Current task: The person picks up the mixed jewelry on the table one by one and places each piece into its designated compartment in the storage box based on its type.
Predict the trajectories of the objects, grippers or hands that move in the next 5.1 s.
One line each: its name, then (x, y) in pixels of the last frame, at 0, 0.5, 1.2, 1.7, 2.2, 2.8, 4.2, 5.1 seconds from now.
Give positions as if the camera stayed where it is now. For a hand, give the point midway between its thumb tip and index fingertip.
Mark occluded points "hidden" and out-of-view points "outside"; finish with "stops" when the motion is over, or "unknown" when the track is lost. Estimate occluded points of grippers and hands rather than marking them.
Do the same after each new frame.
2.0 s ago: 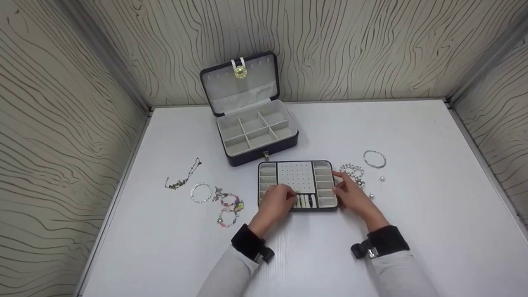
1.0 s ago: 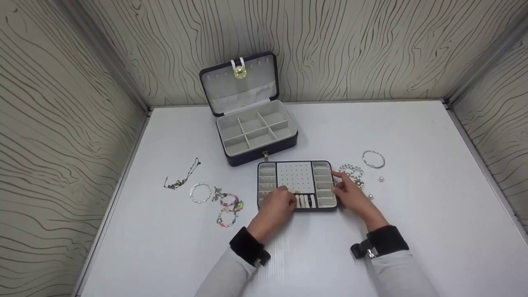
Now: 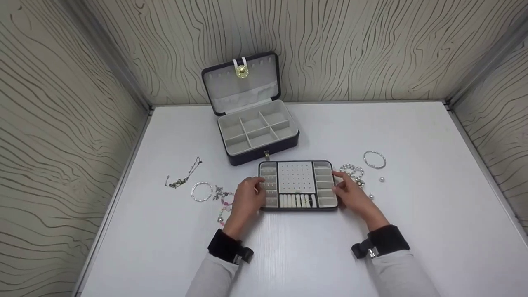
pearl stud earring: (371, 196) (371, 196) (371, 196) hidden hidden hidden (321, 187) (307, 184)
left hand: (270, 192) (263, 184) stops
right hand: (339, 187) (339, 187) (339, 187) (355, 192) (374, 199) (374, 201) (327, 194) (312, 191)

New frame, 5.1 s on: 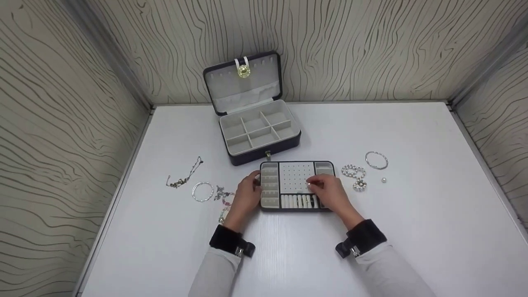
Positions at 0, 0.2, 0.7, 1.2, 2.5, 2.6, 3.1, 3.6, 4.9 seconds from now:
pearl stud earring: (384, 180) (384, 180) (384, 180) (384, 180) (384, 179) (383, 182) (376, 181) hidden (317, 184)
right hand: (314, 191) (313, 193) (314, 192) (325, 186) (392, 187) (392, 189) (382, 189) (377, 195) (322, 192)

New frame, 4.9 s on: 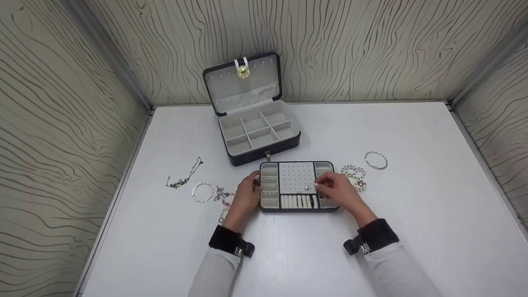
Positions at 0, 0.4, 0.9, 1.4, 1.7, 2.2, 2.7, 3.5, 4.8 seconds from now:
navy jewelry tray with grey compartments: (299, 186) (299, 186) (299, 186) (299, 186) (300, 186) (300, 188) (301, 201) (301, 212) (301, 212)
pearl stud earring: (316, 184) (313, 185) (312, 187) (314, 214) stops
left hand: (267, 185) (266, 185) (266, 186) (266, 185) (266, 186) (267, 187) (267, 199) (267, 210) (233, 163)
right hand: (322, 192) (320, 192) (317, 194) (323, 192) (339, 183) (340, 188) (343, 203) (343, 213) (344, 211)

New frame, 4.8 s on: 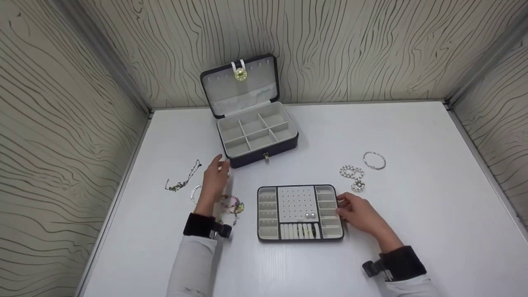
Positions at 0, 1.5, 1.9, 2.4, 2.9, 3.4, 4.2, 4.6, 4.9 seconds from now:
navy jewelry box with hinged lid: (255, 127) (273, 136) (284, 140) (285, 141) (289, 148) stops
left hand: (231, 165) (250, 163) (256, 163) (257, 163) (261, 171) stops
right hand: (343, 212) (340, 184) (335, 158) (332, 157) (336, 165) (338, 169) (371, 172) (363, 176) (364, 179)

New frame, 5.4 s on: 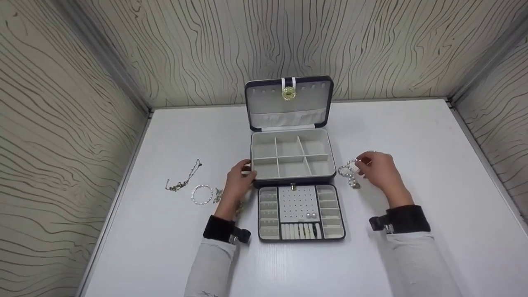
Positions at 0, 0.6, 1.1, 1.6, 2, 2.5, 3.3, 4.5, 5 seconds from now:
pearl necklace with pendant: (349, 172) (336, 144) (329, 132) (314, 141) (315, 146) stops
right hand: (363, 169) (348, 137) (336, 126) (329, 130) (328, 141) (324, 152) (331, 153) (350, 164) (370, 164)

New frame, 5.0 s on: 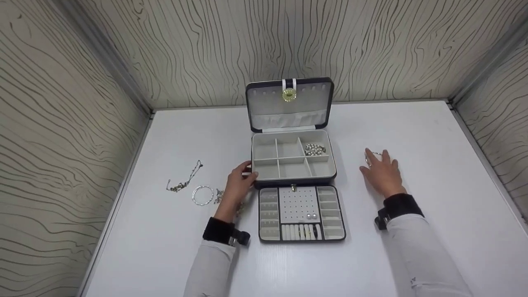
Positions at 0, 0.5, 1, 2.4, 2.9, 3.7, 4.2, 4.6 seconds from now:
silver bangle: (376, 160) (372, 164) (369, 171) (319, 167) stops
right hand: (370, 166) (371, 171) (369, 175) (319, 159) (317, 173) (317, 177) (319, 173) (333, 161)

